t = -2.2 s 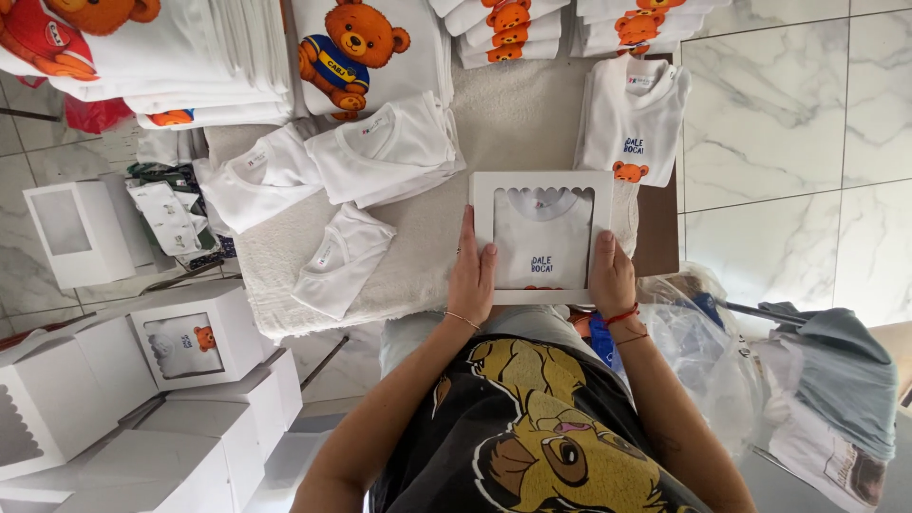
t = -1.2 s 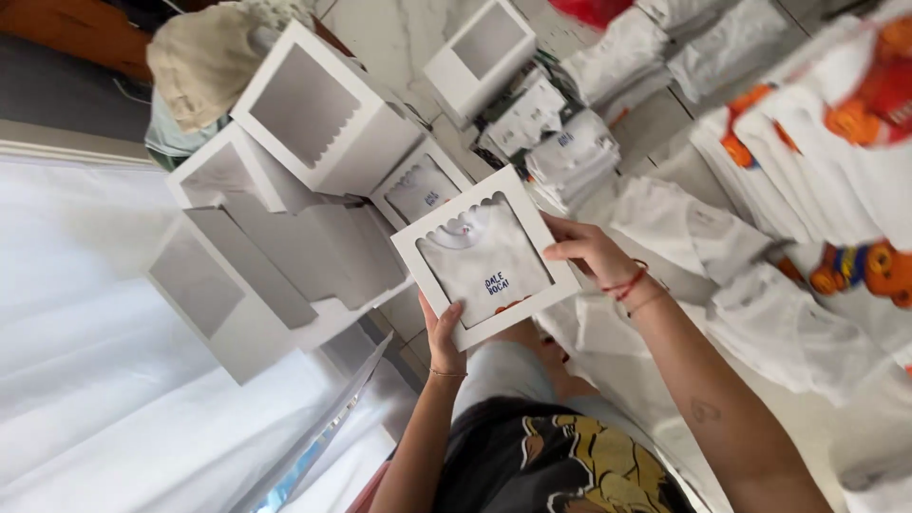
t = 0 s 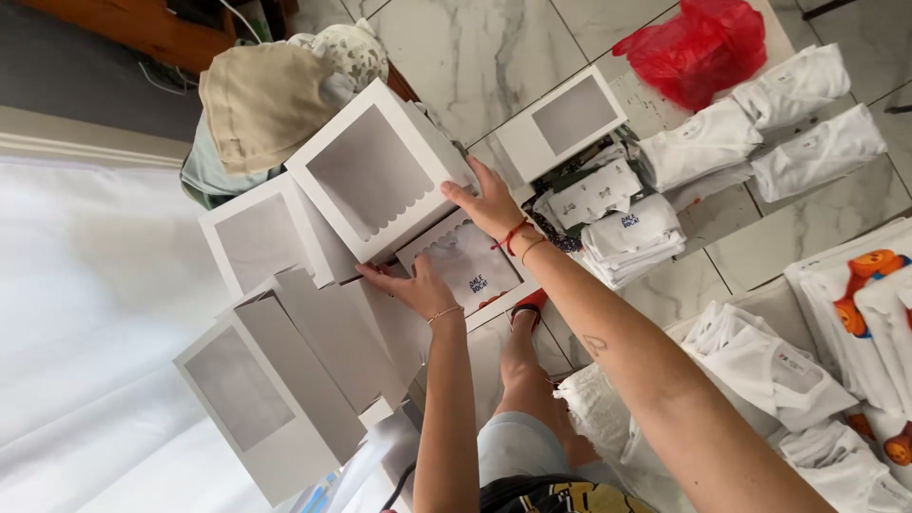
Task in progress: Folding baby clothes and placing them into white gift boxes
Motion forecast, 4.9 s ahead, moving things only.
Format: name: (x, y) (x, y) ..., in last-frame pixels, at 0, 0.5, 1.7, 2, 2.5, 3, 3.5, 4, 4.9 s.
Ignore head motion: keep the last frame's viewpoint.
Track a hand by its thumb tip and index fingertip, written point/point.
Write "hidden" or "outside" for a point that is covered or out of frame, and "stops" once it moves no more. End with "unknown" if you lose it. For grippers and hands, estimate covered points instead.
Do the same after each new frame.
white gift box with scalloped window lid: (379, 171) (379, 159) outside outside outside outside outside outside outside
folded white blanket with blue-shirted bear: (891, 439) (891, 439) (891, 439) (891, 439) (891, 439) (891, 439) (891, 439) (891, 439) outside
left hand: (427, 259)/(364, 264) (430, 258)/(365, 256) outside outside outside outside outside outside outside/(891, 434)
right hand: (440, 187)/(467, 161) (441, 163)/(459, 160) outside outside outside outside outside outside outside

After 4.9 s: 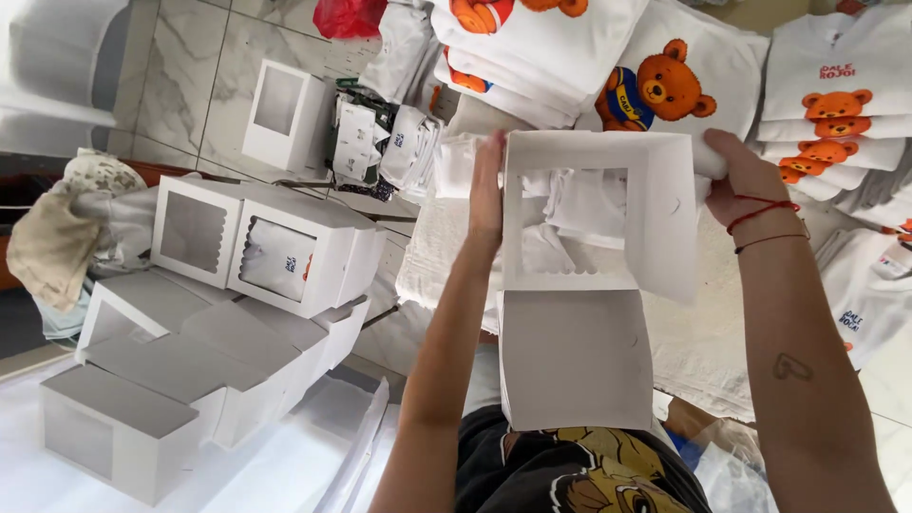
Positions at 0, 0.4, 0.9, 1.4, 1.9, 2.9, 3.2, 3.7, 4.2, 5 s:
white gift box with scalloped window lid: (584, 282) (575, 278) (647, 309) (772, 300) (784, 306) (782, 296) stops
folded white blanket with blue-shirted bear: (670, 88) (673, 78) outside (781, 293) (686, 358) (685, 352) (667, 341) (673, 336) (662, 338) (662, 338)
left hand: (500, 141)/(511, 134) (512, 324)/(498, 284) (548, 319)/(540, 279) (680, 282)/(676, 253) (648, 302)/(647, 276) (654, 308)/(649, 276) (656, 325)/(693, 319) (666, 373)/(726, 322) (735, 289)/(751, 289) (645, 169)/(664, 139)
right hand: (709, 129)/(725, 139) (727, 87)/(726, 91) outside unknown

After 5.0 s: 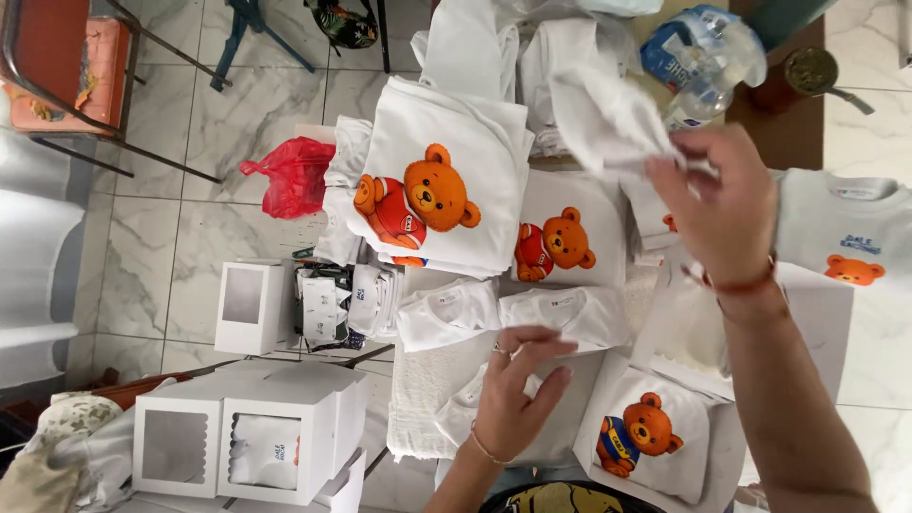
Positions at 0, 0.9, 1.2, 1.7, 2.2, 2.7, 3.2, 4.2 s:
white baby pants: (606, 107) (743, 506) outside (732, 492) (666, 296) (575, 247) (568, 216) (568, 216)
white baby pants: hidden (565, 109) (565, 109) (565, 109) (565, 109) (565, 109) (561, 100) (653, 363)
left hand: (562, 368)/(567, 347) outside outside outside/(670, 478) (599, 370)/(598, 389) (572, 236)/(536, 219) (560, 275)/(560, 252) (647, 335)/(648, 342)
right hand: (648, 162)/(666, 151) outside outside outside/(841, 501) (740, 284)/(740, 255) (624, 240)/(581, 230) (573, 110)/(570, 101) (706, 339)/(695, 324)

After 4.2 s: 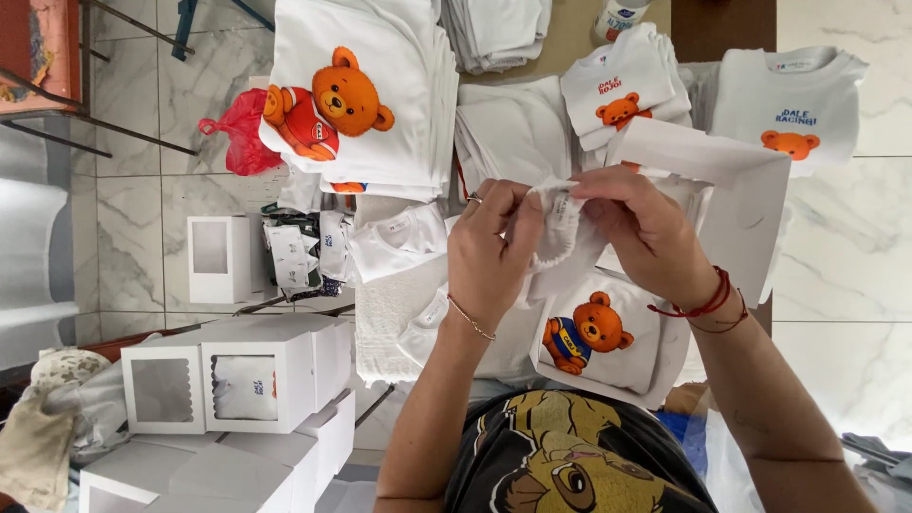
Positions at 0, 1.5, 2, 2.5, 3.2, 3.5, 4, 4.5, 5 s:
white baby pants: (560, 239) (513, 149) stops
white baby pants: (499, 29) outside (570, 268) (717, 404) (717, 403) (703, 391) (697, 379) (631, 346) (597, 325)
left hand: (530, 197)/(535, 207) (476, 233)/(485, 218) (575, 292)/(559, 256) (736, 443)/(717, 353) (672, 368)/(688, 336) (668, 374)/(682, 334) (709, 411)/(688, 312) (590, 304)/(616, 281) (476, 340)/(472, 315)
right hand: (590, 196)/(576, 181) (517, 21)/(514, 20) (640, 297)/(631, 281) (712, 373)/(713, 348) (701, 362)/(709, 334) (694, 356)/(701, 323) (722, 367)/(698, 334) (628, 339)/(624, 331) (600, 307)/(622, 290)

